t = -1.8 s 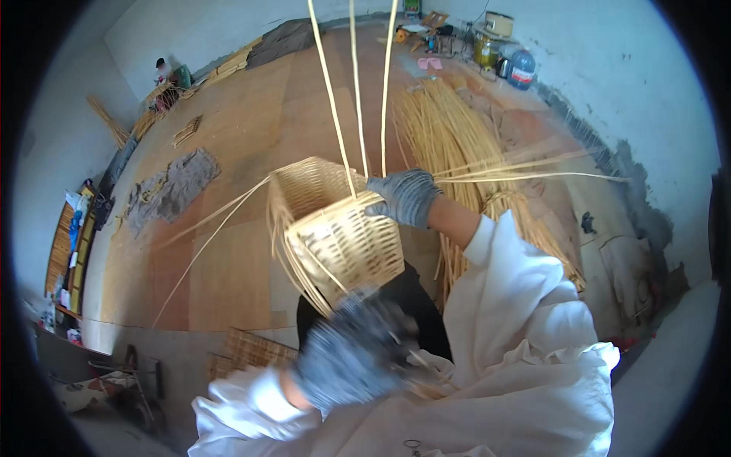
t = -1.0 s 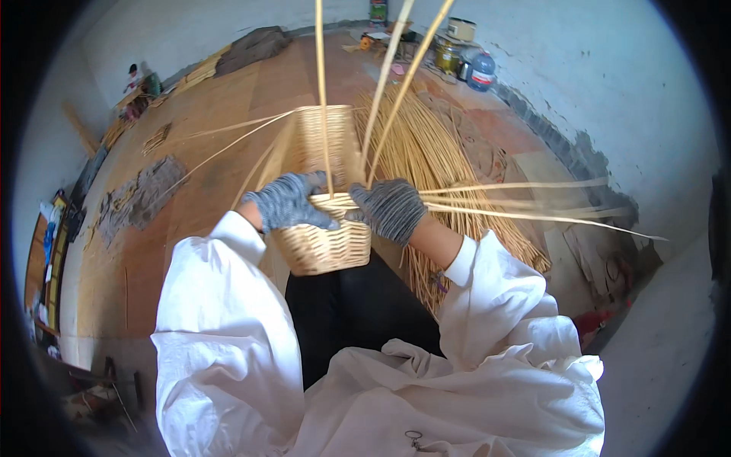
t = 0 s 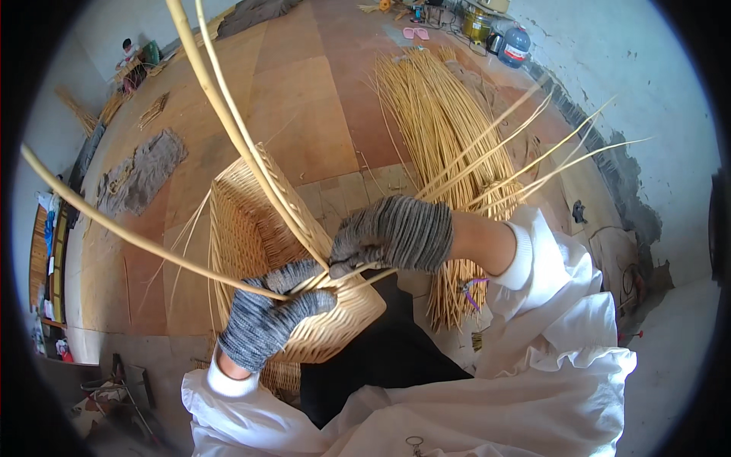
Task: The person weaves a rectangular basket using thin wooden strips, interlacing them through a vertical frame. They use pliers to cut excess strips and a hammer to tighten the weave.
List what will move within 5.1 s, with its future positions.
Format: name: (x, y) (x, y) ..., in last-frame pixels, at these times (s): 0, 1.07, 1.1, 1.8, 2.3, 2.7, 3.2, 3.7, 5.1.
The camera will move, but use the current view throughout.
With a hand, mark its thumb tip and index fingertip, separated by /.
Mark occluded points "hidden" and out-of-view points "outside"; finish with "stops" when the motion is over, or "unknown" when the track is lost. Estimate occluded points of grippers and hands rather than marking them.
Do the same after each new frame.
rectangular wicker basket: (286, 257) (292, 267) (292, 267) (283, 270) (290, 270) (289, 267) (292, 264) (306, 280) (270, 263)
left hand: (333, 310)/(323, 268) (333, 315)/(326, 288) (330, 316)/(324, 286) (378, 378)/(370, 339) (398, 438)/(374, 361) (335, 336)/(343, 285) (336, 302)/(330, 287) (323, 264)/(318, 254) (346, 275)/(336, 263)
right hand: (349, 274)/(336, 259) (342, 295)/(338, 281) (339, 294)/(336, 281) (373, 345)/(331, 260) (381, 302)/(354, 274) (391, 311)/(364, 293) (374, 287)/(353, 275) (384, 286)/(379, 263) (407, 288)/(372, 282)

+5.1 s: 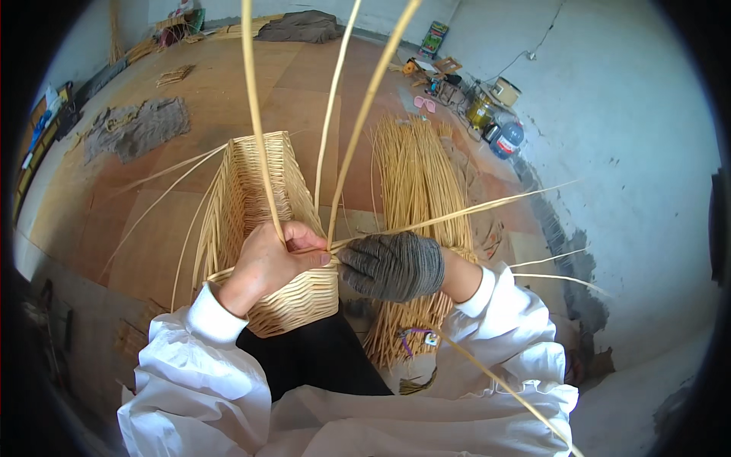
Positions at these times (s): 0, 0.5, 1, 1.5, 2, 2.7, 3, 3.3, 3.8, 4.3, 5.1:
rectangular wicker basket: (270, 228) (262, 212) (249, 216) (250, 209) (265, 233) (301, 254) (300, 248) (291, 249) (281, 247) (283, 246) (303, 230)
left hand: (325, 258)/(320, 248) (331, 281)/(313, 275) (339, 286)/(319, 286) (331, 316)/(340, 272) (293, 276)/(308, 222) (323, 236)/(340, 215) (313, 220)/(322, 212) (329, 219)/(355, 188) (298, 266)/(296, 247) (318, 266)/(303, 259) (326, 308)/(308, 276)
right hand: (369, 282)/(344, 268) (327, 222)/(320, 209) (296, 194)/(299, 151) (309, 161)/(305, 154) (292, 269)/(305, 224) (321, 250)/(328, 237) (309, 265)/(326, 242) (300, 275)/(324, 240) (334, 254)/(339, 224) (348, 302)/(343, 282) (349, 247)/(329, 213)

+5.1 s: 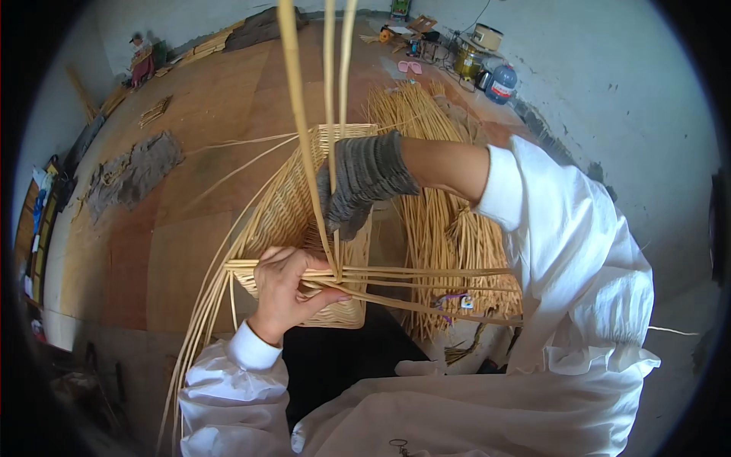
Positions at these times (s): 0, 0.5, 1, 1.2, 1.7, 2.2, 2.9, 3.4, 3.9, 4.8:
rectangular wicker basket: (306, 228) (310, 215) (320, 207) (322, 202) (333, 200) (311, 214) (292, 243) (299, 220) (326, 191) (328, 231)
left hand: (347, 300)/(321, 272) (342, 296)/(317, 272) (338, 304)/(316, 281) (339, 302)/(318, 279) (336, 287)/(308, 262) (321, 280)/(295, 249) (345, 277)/(322, 239) (323, 302)/(312, 257) (339, 281)/(336, 243) (388, 292)/(373, 274)
right hand: (353, 235)/(327, 205) (326, 162)/(315, 93) (351, 239)/(340, 218) (342, 237)/(349, 224) (361, 210)/(335, 195) (369, 210)/(353, 204) (401, 267)/(377, 251) (354, 235)/(348, 222) (357, 203)/(336, 186) (383, 290)/(376, 235)

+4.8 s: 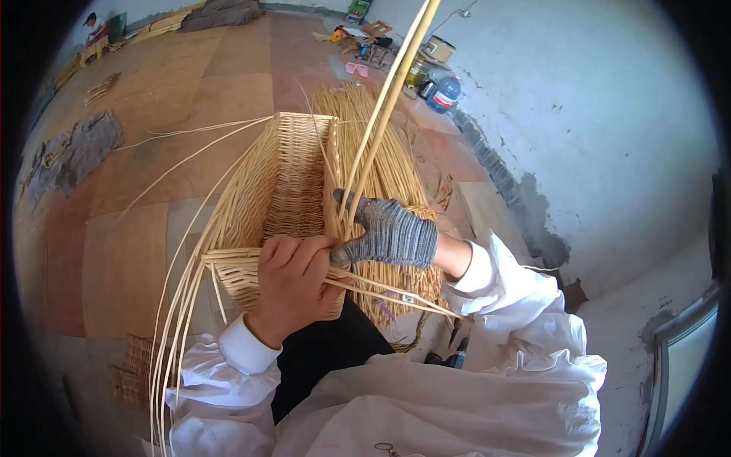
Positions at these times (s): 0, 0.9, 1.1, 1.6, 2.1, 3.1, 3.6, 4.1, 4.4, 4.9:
rectangular wicker basket: (286, 211) (292, 199) (293, 228) (278, 223) (267, 262) (280, 261) (272, 246) (277, 257) stops
left hand: (346, 277)/(331, 257) (343, 335)/(343, 293) (243, 295)/(222, 245) (264, 370)/(225, 333) (255, 345)/(234, 320) (107, 295)/(112, 288) (281, 259)/(276, 261) (244, 187)/(247, 178) (239, 216)/(240, 215) (250, 277)/(264, 275)
right hand: (343, 273)/(331, 219) (344, 250)/(362, 217) (348, 303)/(371, 261) (357, 330)/(367, 301) (327, 314)/(327, 287) (329, 311)/(329, 291) (323, 317)/(324, 291) (322, 312)/(327, 287) (330, 325)/(317, 293) (319, 288)/(318, 247)

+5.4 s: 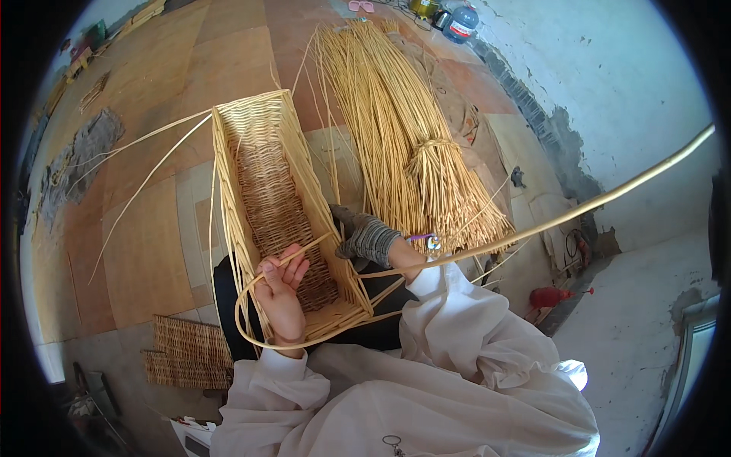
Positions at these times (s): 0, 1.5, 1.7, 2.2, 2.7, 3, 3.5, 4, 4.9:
rectangular wicker basket: (283, 217) (279, 218) (280, 220) (287, 215) (277, 222) (269, 227) (261, 230) stops
left hand: (266, 262)/(283, 262) (355, 268)/(353, 284) (356, 269)/(347, 275) (351, 260)/(351, 253) (257, 276)/(231, 249) (241, 292)/(214, 259) (65, 299)/(66, 294) (93, 108)/(107, 102) (242, 168)/(249, 169)
right hand: (337, 255)/(331, 206) (377, 234)/(371, 224) (409, 279)/(405, 258) (317, 208)/(313, 195) (308, 208)/(308, 168) (300, 222)/(290, 191) (357, 187)/(328, 191) (302, 240)/(298, 245) (299, 195)/(296, 192)

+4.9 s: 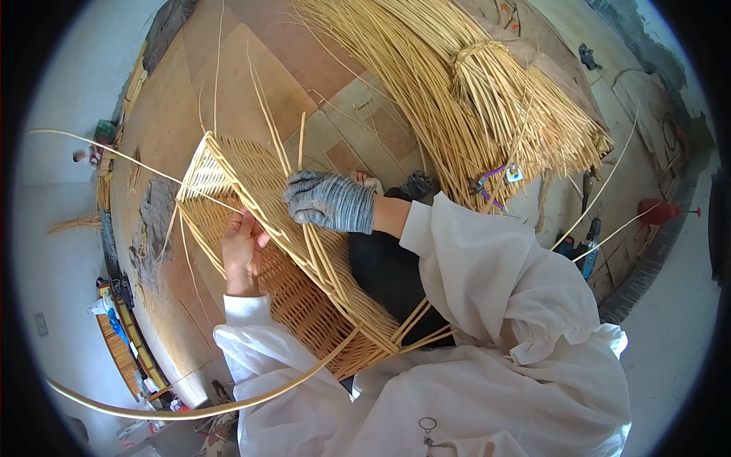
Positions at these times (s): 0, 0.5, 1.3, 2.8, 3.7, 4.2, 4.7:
rectangular wicker basket: (286, 257) (284, 259) (270, 254) (261, 276) (255, 266) (265, 249) (262, 253)
left hand: (246, 211)/(254, 206) (251, 213)/(257, 209) (269, 245)/(276, 237) (294, 291)/(314, 298) (298, 286)/(284, 264) (344, 294)/(345, 278) (266, 282)/(218, 261)
right hand: (299, 221)/(298, 215) (299, 220)/(296, 213) (317, 262)/(323, 255) (501, 142)/(492, 131) (332, 294)/(341, 270) (351, 304)/(375, 297) (338, 280)/(340, 239)

